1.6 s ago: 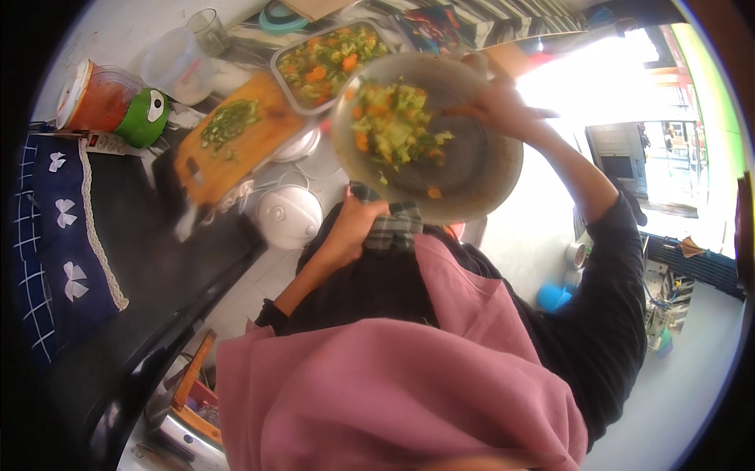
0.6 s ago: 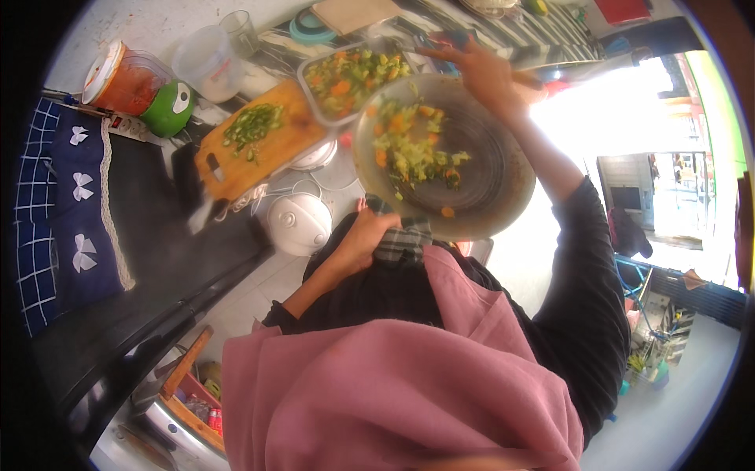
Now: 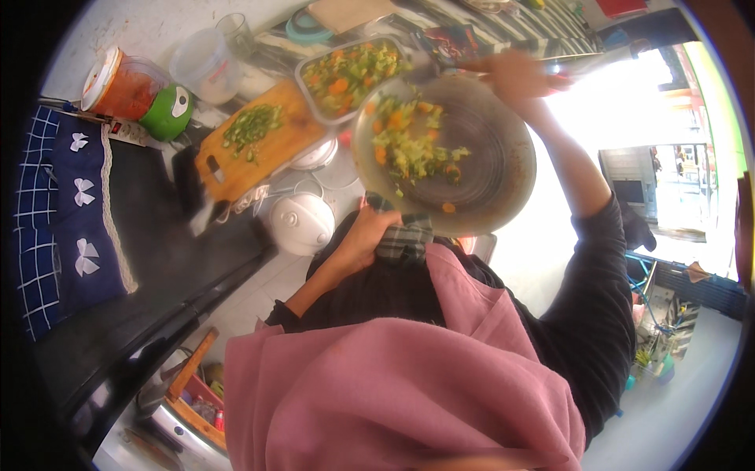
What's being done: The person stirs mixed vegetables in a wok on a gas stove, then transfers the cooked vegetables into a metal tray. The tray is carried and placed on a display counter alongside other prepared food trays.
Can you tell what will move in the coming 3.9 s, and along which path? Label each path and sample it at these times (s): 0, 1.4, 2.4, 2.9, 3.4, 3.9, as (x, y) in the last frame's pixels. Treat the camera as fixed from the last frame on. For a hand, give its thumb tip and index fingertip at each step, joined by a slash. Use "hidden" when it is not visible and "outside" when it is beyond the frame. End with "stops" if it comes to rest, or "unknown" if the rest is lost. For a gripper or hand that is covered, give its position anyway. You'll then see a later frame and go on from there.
metal spatula with wooden handle: (474, 67) (442, 59) (442, 45) (513, 108) (476, 139) (458, 58)
right hand: (497, 73)/(482, 67) (455, 67)/(442, 54) (468, 64)/(441, 43) (508, 100)/(511, 95) (489, 141)/(490, 134) (472, 66)/(461, 53)

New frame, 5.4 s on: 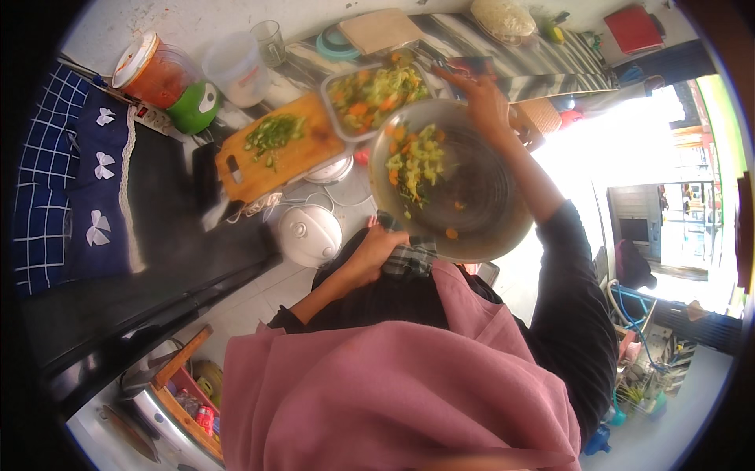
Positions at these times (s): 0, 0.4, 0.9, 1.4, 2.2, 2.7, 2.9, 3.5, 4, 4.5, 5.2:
metal spatula with wooden handle: (458, 78) (464, 73) (465, 71) (454, 85) (420, 81) (422, 70) (420, 79) (413, 79) (434, 71) (468, 177) (482, 170)
right hand: (471, 95)/(447, 72) (484, 95)/(458, 70) (480, 89)/(452, 65) (476, 103)/(467, 82) (437, 99)/(416, 80) (443, 82)/(417, 64) (441, 90)/(417, 74) (424, 86)/(402, 68) (460, 87)/(442, 68) (488, 176)/(487, 177) (492, 186)/(500, 171)

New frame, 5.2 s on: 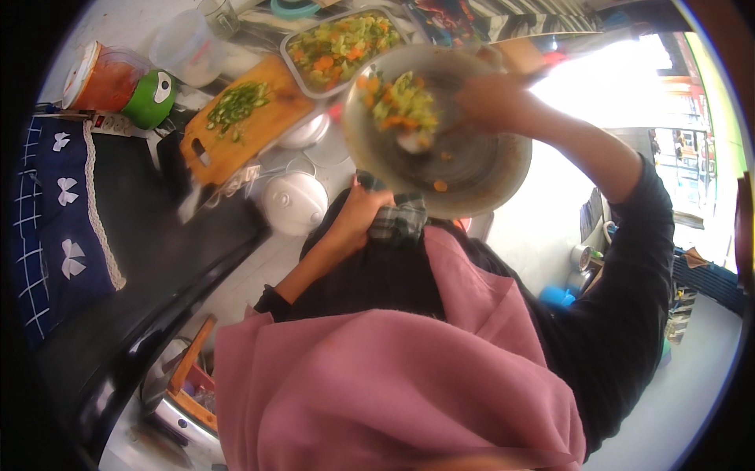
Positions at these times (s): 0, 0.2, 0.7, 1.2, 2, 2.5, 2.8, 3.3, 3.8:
metal spatula with wooden handle: (470, 113) (516, 134) (479, 116) (495, 113) (450, 55) (414, 21) (409, 22) (403, 24) (410, 25)
left hand: (391, 196)/(393, 203) (392, 202)/(385, 186) (390, 201)/(392, 203) stops
right hand: (482, 130)/(490, 113) (504, 141)/(508, 108) (475, 148)/(495, 113) (492, 112)/(502, 104) (472, 67)/(444, 49) (436, 30)/(398, 15) (430, 29)/(389, 12) (427, 37)/(389, 20) (430, 39)/(399, 19)

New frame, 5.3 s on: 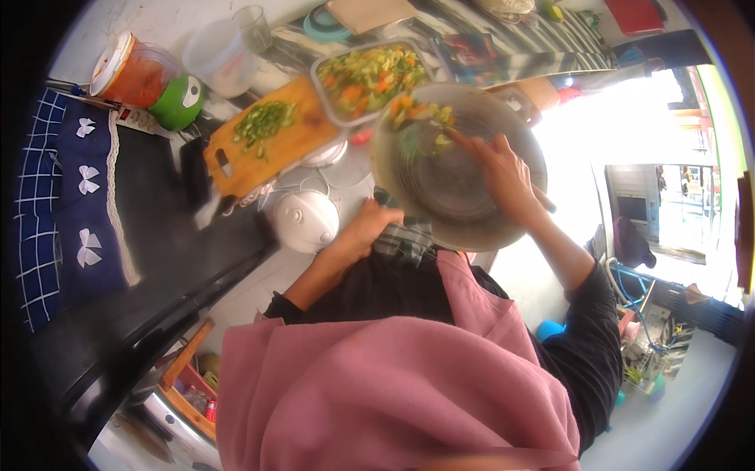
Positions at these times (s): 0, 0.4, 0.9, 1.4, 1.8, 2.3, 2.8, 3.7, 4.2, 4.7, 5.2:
metal spatula with wooden handle: (470, 145) (461, 93) (459, 93) (471, 90) (472, 97) (496, 110) (485, 122) (475, 80) (479, 98) (477, 84) (481, 117)
cooked mixed vegetables: (421, 119) (429, 109) (370, 77) stops
right hand: (494, 165)/(469, 140) (482, 115)/(455, 83) (481, 108)/(451, 81) (484, 114)/(457, 81) (490, 116)/(462, 86) (510, 129)/(491, 101) (503, 138)/(477, 112) (504, 91)/(470, 70) (499, 108)/(476, 87) (495, 100)/(465, 76) (502, 131)/(471, 106)

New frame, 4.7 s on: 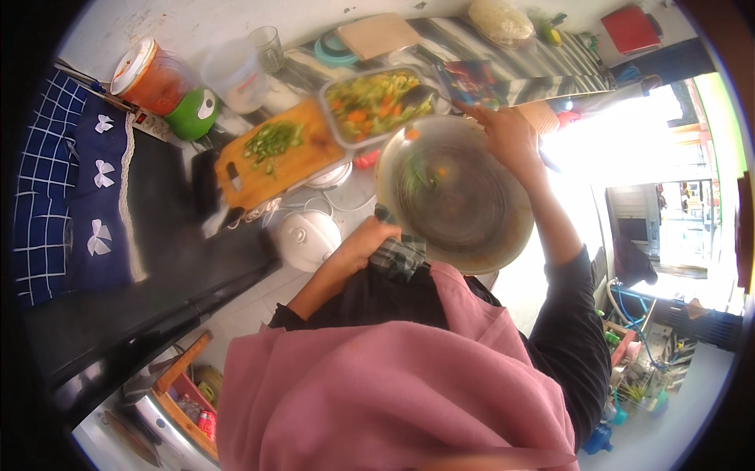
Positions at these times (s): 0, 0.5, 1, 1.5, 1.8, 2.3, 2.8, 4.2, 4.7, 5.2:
large metal wok: (455, 194) (453, 195) (455, 197) (454, 196) (453, 195) (465, 183) (477, 128) (482, 96) (486, 99) (491, 111)
metal spatula with wooden handle: (474, 112) (477, 144) (454, 105) (453, 115) (498, 147) (534, 148) (510, 80) (464, 37) (469, 43) (467, 37)
green checked cloth: (398, 256) (398, 256) (399, 259) (398, 258) (396, 259) (402, 254) (417, 219) (425, 201) (430, 200) (437, 203)
left hand: (399, 235)/(401, 235) (397, 234)/(402, 239) (399, 235)/(401, 238) (401, 234)/(403, 237) (396, 236)/(399, 242) (399, 229)/(400, 237) (406, 189)/(411, 196) (417, 172)/(442, 179) (422, 172)/(448, 182) (430, 176)/(447, 183)
right hand: (491, 127)/(463, 105) (497, 157)/(468, 133) (469, 117)/(442, 98) (466, 126)/(452, 116) (507, 151)/(489, 136) (540, 146)/(540, 140) (509, 105)/(511, 83) (459, 42)/(461, 38) (464, 58)/(459, 49) (474, 34)/(465, 31)

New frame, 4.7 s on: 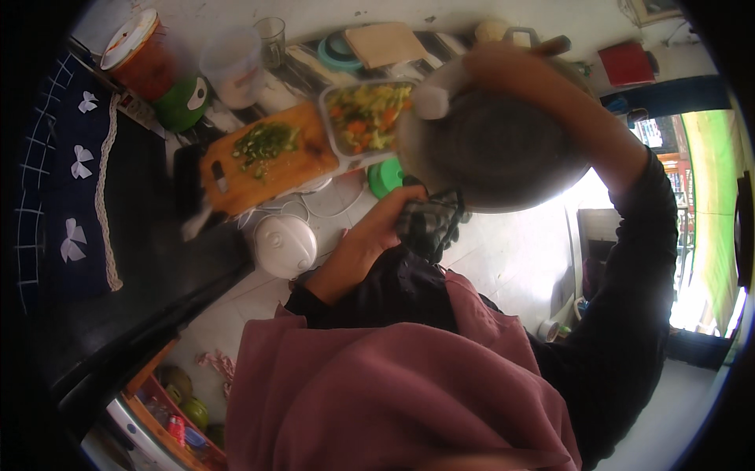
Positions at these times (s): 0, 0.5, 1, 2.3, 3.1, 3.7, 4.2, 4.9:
large metal wok: (497, 130) (499, 142) (503, 165) (407, 470) outside outside (175, 448) (160, 443)
metal spatula with wooden handle: (486, 71) (484, 64) (536, 136) outside outside (163, 459) (153, 426) (166, 431)
green checked cloth: (429, 224) (435, 226) (434, 245) (322, 423) (222, 453) (228, 453) (219, 446) (222, 456)
left hand: (424, 194)/(448, 207) (430, 199)/(445, 207) (435, 222)/(436, 221) (334, 423)/(347, 418) (230, 464)/(242, 461) (229, 462)/(227, 458) (212, 454)/(212, 450) (211, 461)/(212, 457)
right hand: (479, 84)/(475, 74) (492, 62)/(482, 57) (548, 135)/(539, 126) outside outside (156, 442)/(152, 449) (157, 411)/(148, 420) (179, 423)/(169, 427)

